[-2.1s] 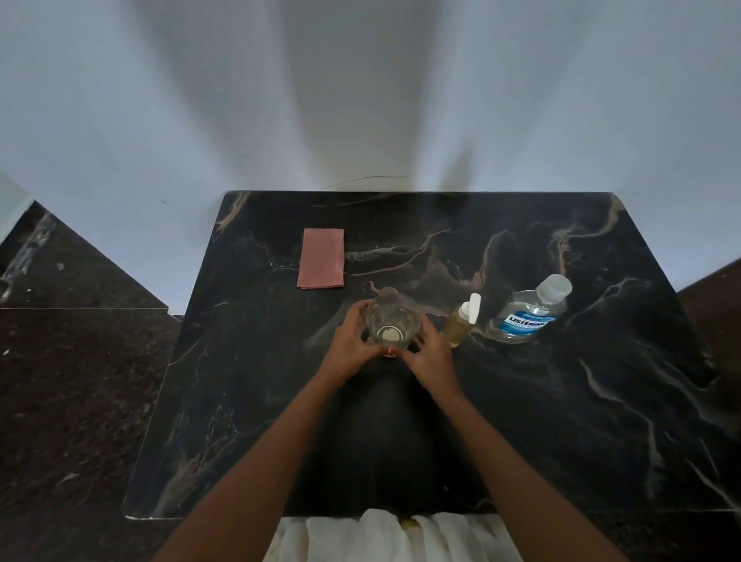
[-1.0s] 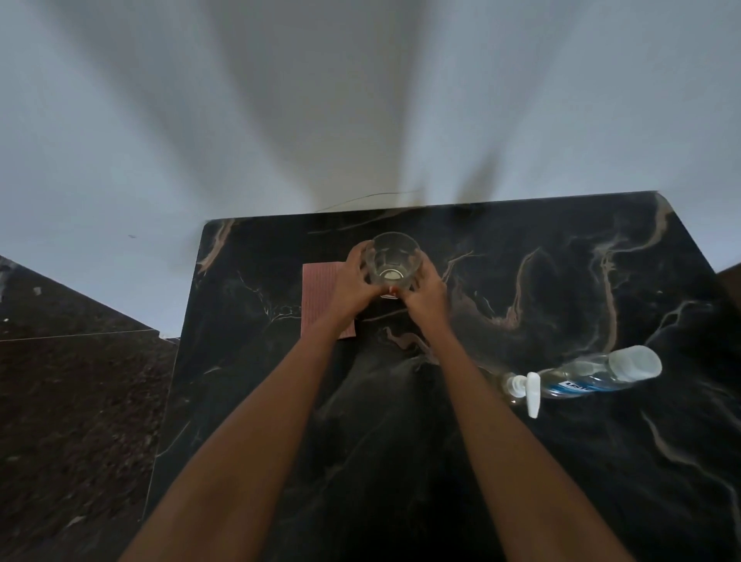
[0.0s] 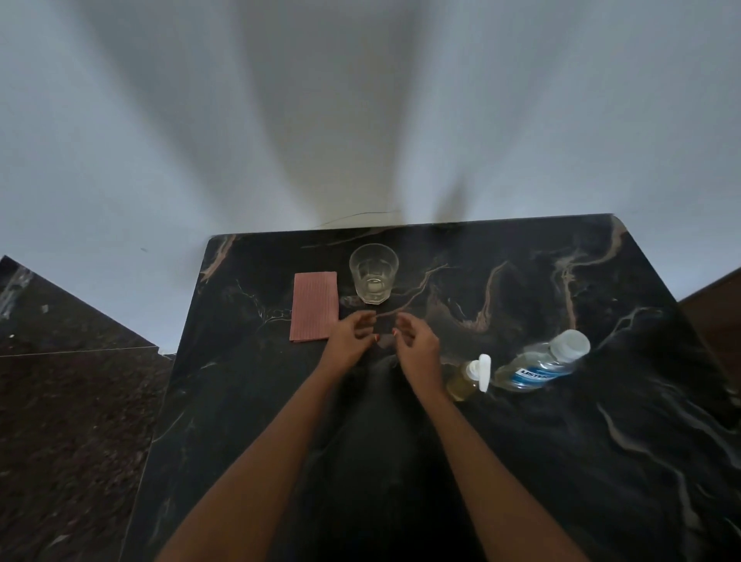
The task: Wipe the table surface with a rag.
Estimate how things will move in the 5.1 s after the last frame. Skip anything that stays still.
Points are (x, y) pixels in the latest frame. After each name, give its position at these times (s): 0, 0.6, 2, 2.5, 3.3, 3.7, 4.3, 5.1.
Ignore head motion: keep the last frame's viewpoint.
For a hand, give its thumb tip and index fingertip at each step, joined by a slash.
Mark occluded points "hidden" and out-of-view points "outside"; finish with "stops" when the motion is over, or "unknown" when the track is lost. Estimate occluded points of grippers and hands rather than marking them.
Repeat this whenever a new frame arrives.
amber hand soap pump bottle: (467, 380) (467, 380) (432, 270) stops
Listerine mouthwash bottle: (540, 365) (540, 365) (540, 365) (540, 365) (540, 365) (537, 362) (519, 323) (499, 261)
left hand: (377, 338)/(374, 312) (449, 398)/(446, 361) (437, 275)/(434, 265) (435, 280)/(433, 266) (473, 378)/(475, 352) (518, 386)/(509, 350) (501, 336)/(494, 318) (480, 273)/(476, 258)
right hand: (396, 332)/(397, 313) (469, 413)/(469, 406) (437, 287)/(439, 272) (436, 288)/(438, 272) (492, 398)/(487, 386) (538, 392)/(560, 363) (520, 345)/(535, 324) (499, 279)/(510, 262)

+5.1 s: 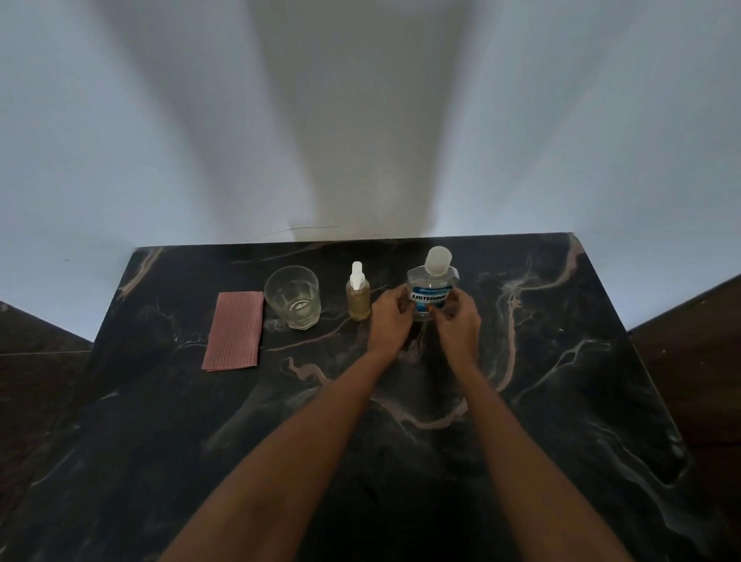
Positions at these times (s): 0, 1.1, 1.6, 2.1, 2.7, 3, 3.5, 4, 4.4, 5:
pink folded rag: (234, 330) (234, 330) (236, 326) (241, 366) (283, 446) (341, 464) (454, 462) (361, 477) (485, 450) (333, 455)
left hand: (409, 303)/(408, 284) (261, 372)/(267, 353) (212, 357)/(198, 334) (214, 363)/(203, 365) (270, 464)/(267, 448) (334, 509)/(337, 481) (304, 456)/(301, 421) (267, 492)/(265, 436) (263, 494)/(263, 439) (253, 494)/(238, 444)
right hand: (432, 308)/(447, 288) (306, 376)/(304, 367) (239, 354)/(241, 349) (248, 392)/(243, 383) (297, 449)/(288, 437) (311, 474)/(341, 436) (431, 457)/(449, 421) (327, 495)/(326, 449) (458, 438)/(471, 402) (306, 471)/(299, 429)

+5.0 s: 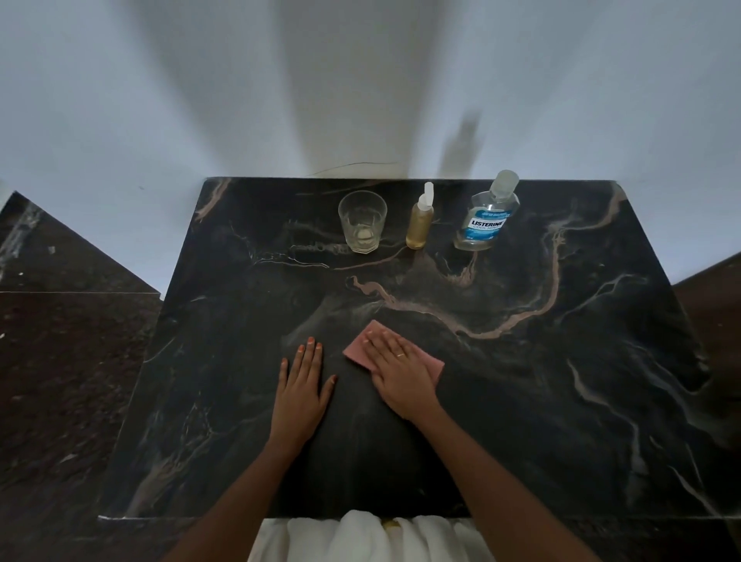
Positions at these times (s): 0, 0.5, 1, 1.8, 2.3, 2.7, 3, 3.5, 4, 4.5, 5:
pink folded rag: (394, 358) (461, 352) (449, 374) (417, 394) (527, 375) (442, 340) (374, 351) (342, 366) (335, 338) (300, 257) (305, 247)
left hand: (333, 376)/(314, 342) (334, 373)/(316, 342) (329, 372)/(315, 342) (325, 372)/(315, 343) (325, 374)/(315, 343) (328, 372)/(317, 342) (325, 369)/(317, 344) (328, 347)/(329, 342) (315, 321)/(315, 322) (281, 250)/(274, 240) (285, 245)/(290, 239)
right hand: (374, 366)/(367, 331) (434, 340)/(447, 312) (423, 373)/(425, 340) (388, 392)/(399, 358) (500, 358)/(513, 331) (417, 327)/(432, 300) (350, 345)/(357, 316) (346, 343)/(353, 327) (355, 322)/(354, 318) (319, 261)/(320, 254) (316, 261)/(320, 246)

